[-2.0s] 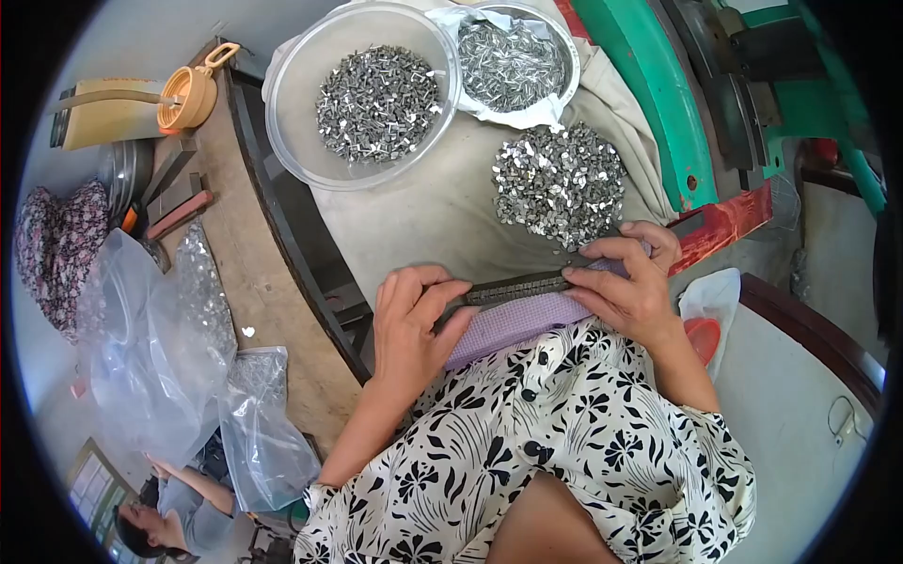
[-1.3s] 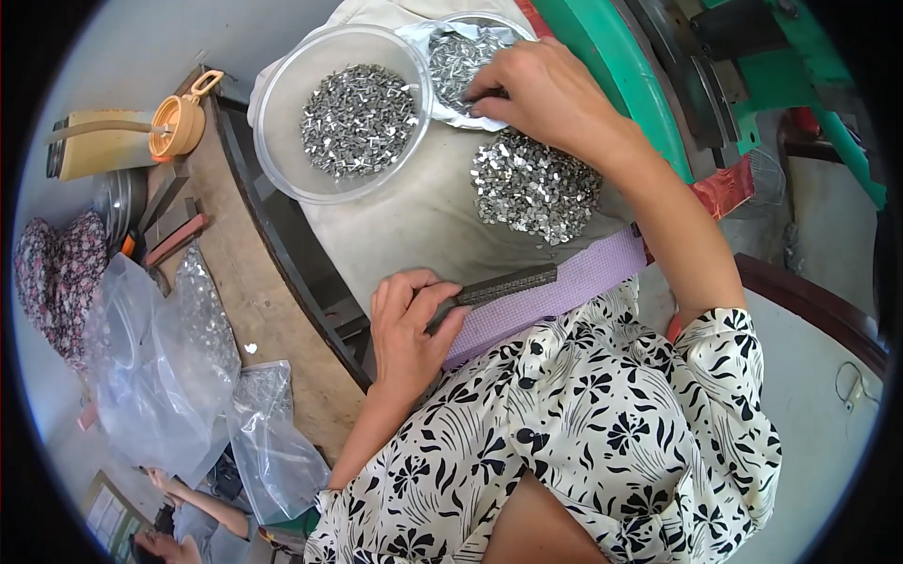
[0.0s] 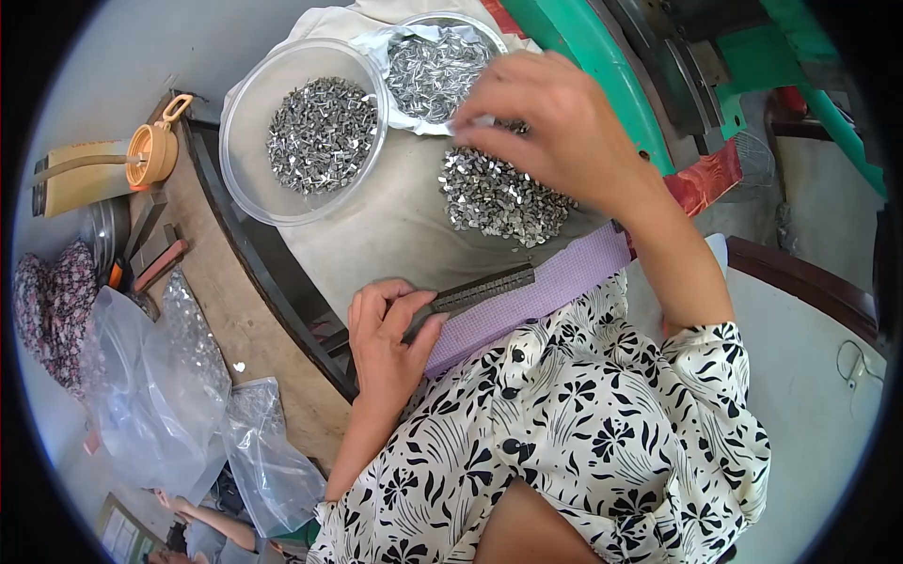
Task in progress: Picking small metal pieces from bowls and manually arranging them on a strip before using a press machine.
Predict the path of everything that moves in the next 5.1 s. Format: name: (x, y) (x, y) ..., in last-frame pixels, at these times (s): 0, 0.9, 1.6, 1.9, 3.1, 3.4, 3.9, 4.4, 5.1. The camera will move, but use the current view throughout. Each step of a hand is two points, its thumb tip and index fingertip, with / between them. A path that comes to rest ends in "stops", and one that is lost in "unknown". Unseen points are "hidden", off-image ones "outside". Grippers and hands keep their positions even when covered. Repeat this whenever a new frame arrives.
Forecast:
right hand: (475, 140)/(475, 127) (550, 293)/(543, 281) (526, 296)/(518, 287) (516, 261)/(507, 255) (534, 286)/(529, 276) (520, 296)/(518, 287) (554, 283)/(549, 274) (541, 280)/(537, 272) (515, 251)/(509, 244)

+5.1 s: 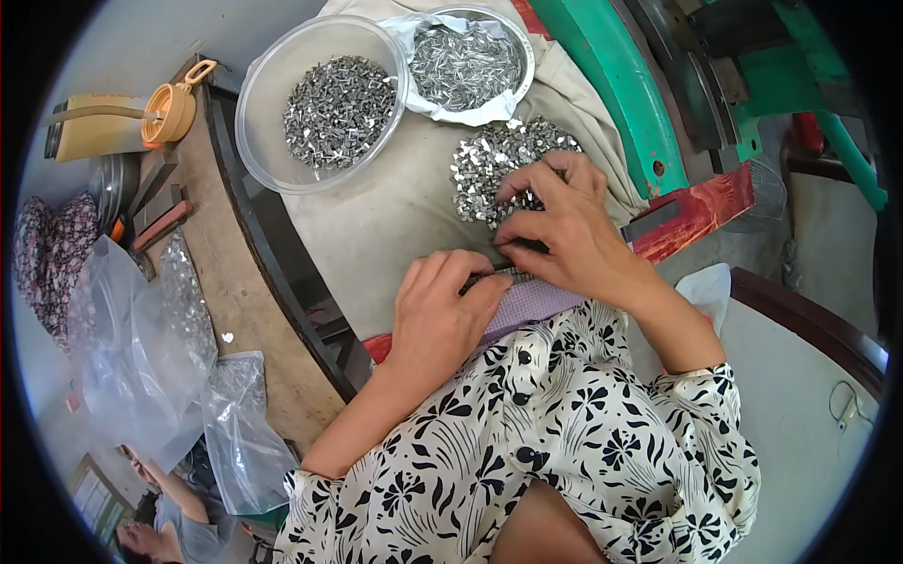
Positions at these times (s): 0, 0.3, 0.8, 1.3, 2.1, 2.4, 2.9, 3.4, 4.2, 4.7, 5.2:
small silver metal pin: hidden hidden hidden hidden hidden hidden hidden hidden (449, 12) outside (470, 27)
left hand: (497, 299)/(500, 282) (481, 306)/(476, 275) (508, 298)/(503, 279) (468, 311)/(466, 284) (436, 319)/(428, 294) (447, 315)/(437, 291) (448, 298)/(436, 273) (481, 274)/(473, 251) (429, 31)/(424, 7) (449, 9)/outside (449, 24)/(445, 19)
right hand: (519, 251)/(513, 242) (520, 258)/(518, 251) (522, 254)/(516, 246) (501, 262)/(506, 250) (547, 301)/(541, 289) (553, 296)/(545, 283) (489, 106)/(477, 95) (459, 99)/(450, 94) (454, 10)/(449, 16) outside/(451, 6) (472, 20)/(456, 33)

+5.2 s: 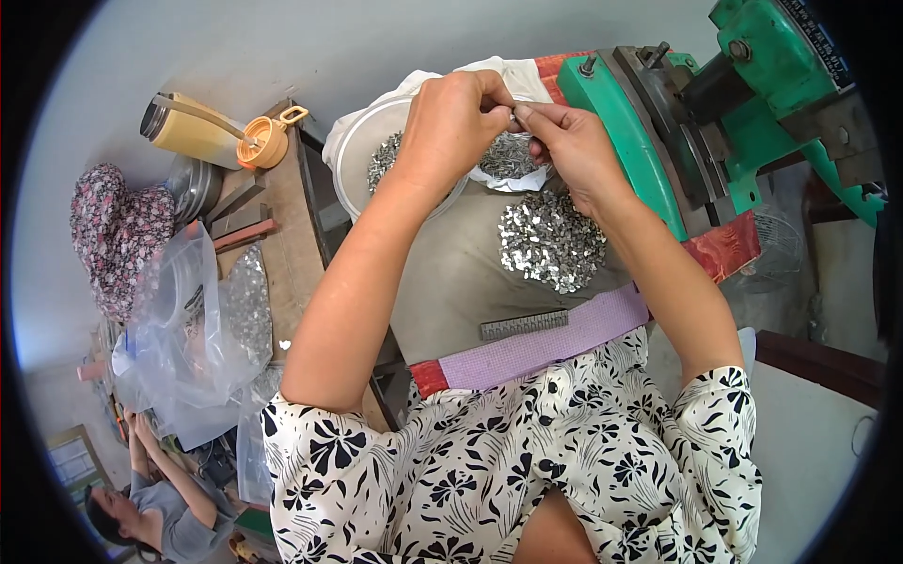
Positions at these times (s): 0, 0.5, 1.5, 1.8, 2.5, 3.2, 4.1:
left hand: (498, 110)/(495, 105) (496, 105)/(495, 99) (458, 294)/(457, 285) (526, 336)/(527, 323) (531, 341)/(529, 316) (468, 358)/(458, 335) (474, 355)/(463, 341)
right hand: (515, 107)/(503, 117) (514, 99)/(499, 104) (514, 299)/(523, 290) (544, 269)/(553, 258) (545, 298)/(550, 290) (516, 314)/(516, 305) (484, 336)/(488, 322)

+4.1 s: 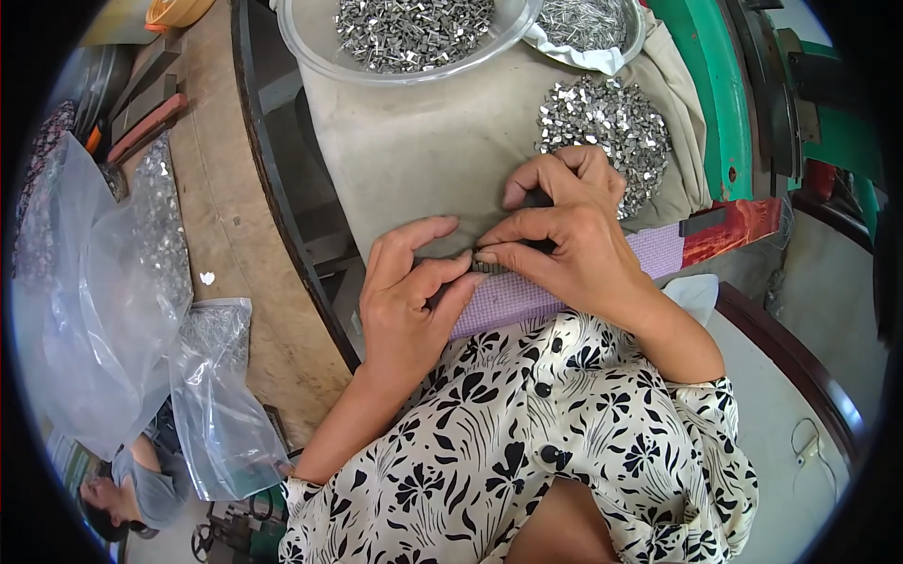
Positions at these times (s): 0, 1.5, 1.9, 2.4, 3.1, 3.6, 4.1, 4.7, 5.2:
right hand: (491, 262)/(498, 243) (531, 262)/(539, 242) (549, 259)/(557, 239) (569, 258)/(577, 237) (593, 272)/(594, 261) (625, 119)/(630, 107) (551, 38)/(550, 30) (593, 63)/(602, 59) (590, 249)/(594, 235)

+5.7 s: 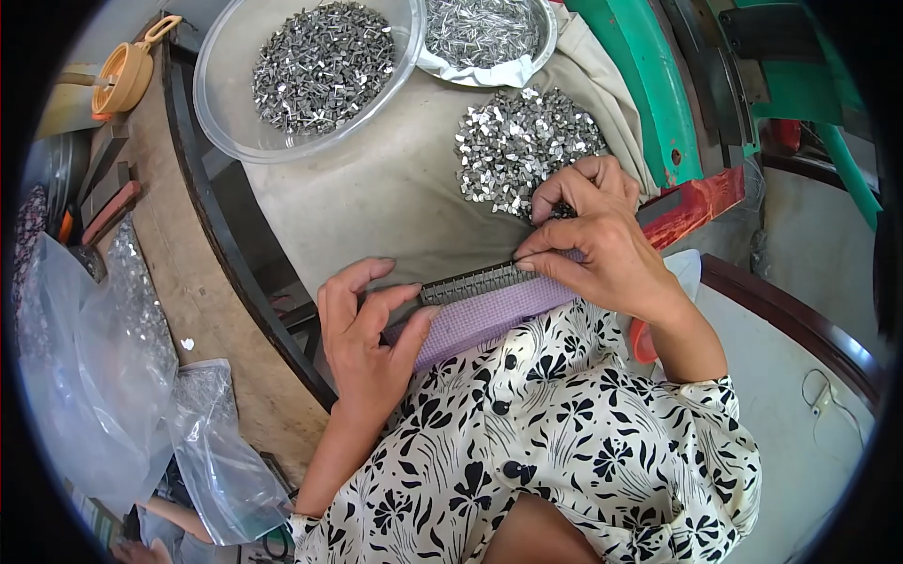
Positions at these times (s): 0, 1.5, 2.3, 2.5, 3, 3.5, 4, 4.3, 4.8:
flat dark metal bar: (657, 210) (657, 210) (649, 258) (507, 281) (483, 285) (488, 283) (495, 286) (496, 286) (497, 279)
left hand: (422, 316)/(408, 291) (416, 315)/(404, 295) (405, 300)/(396, 286) (408, 291)/(398, 287) (431, 298)/(414, 298) (430, 304)/(414, 286) (434, 314)/(418, 287) (435, 311)/(417, 288) (431, 305)/(418, 289)
right hand: (529, 270)/(533, 257) (616, 252)/(622, 237) (644, 280)/(659, 245) (529, 296)/(533, 263) (497, 296)/(492, 268) (533, 285)/(537, 250) (534, 289)/(538, 264) (535, 284)/(537, 259) (539, 290)/(541, 255)

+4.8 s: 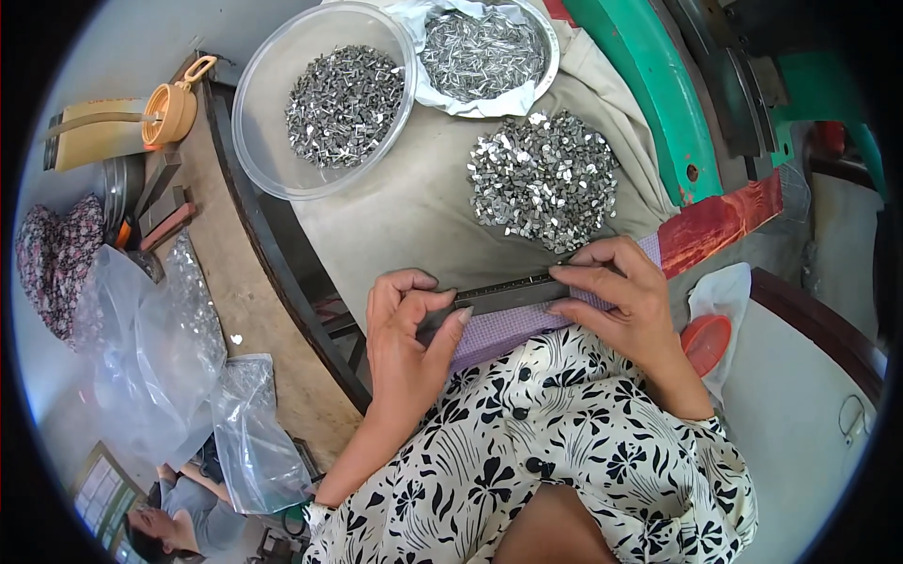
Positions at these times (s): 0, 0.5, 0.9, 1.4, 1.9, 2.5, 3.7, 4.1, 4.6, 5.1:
flat dark metal bar: (508, 298) (508, 297) (505, 299) (552, 265) (567, 233) (562, 234) (569, 231) (570, 232) (512, 291) (496, 301)
right hand: (558, 308)/(559, 274) (560, 307)/(560, 277) (551, 314)/(546, 280) (588, 282)/(590, 249) (583, 274)/(583, 246) (572, 275)/(571, 250) (602, 254)/(607, 229) (607, 244)/(605, 217) (570, 300)/(553, 271) (549, 311)/(532, 285)

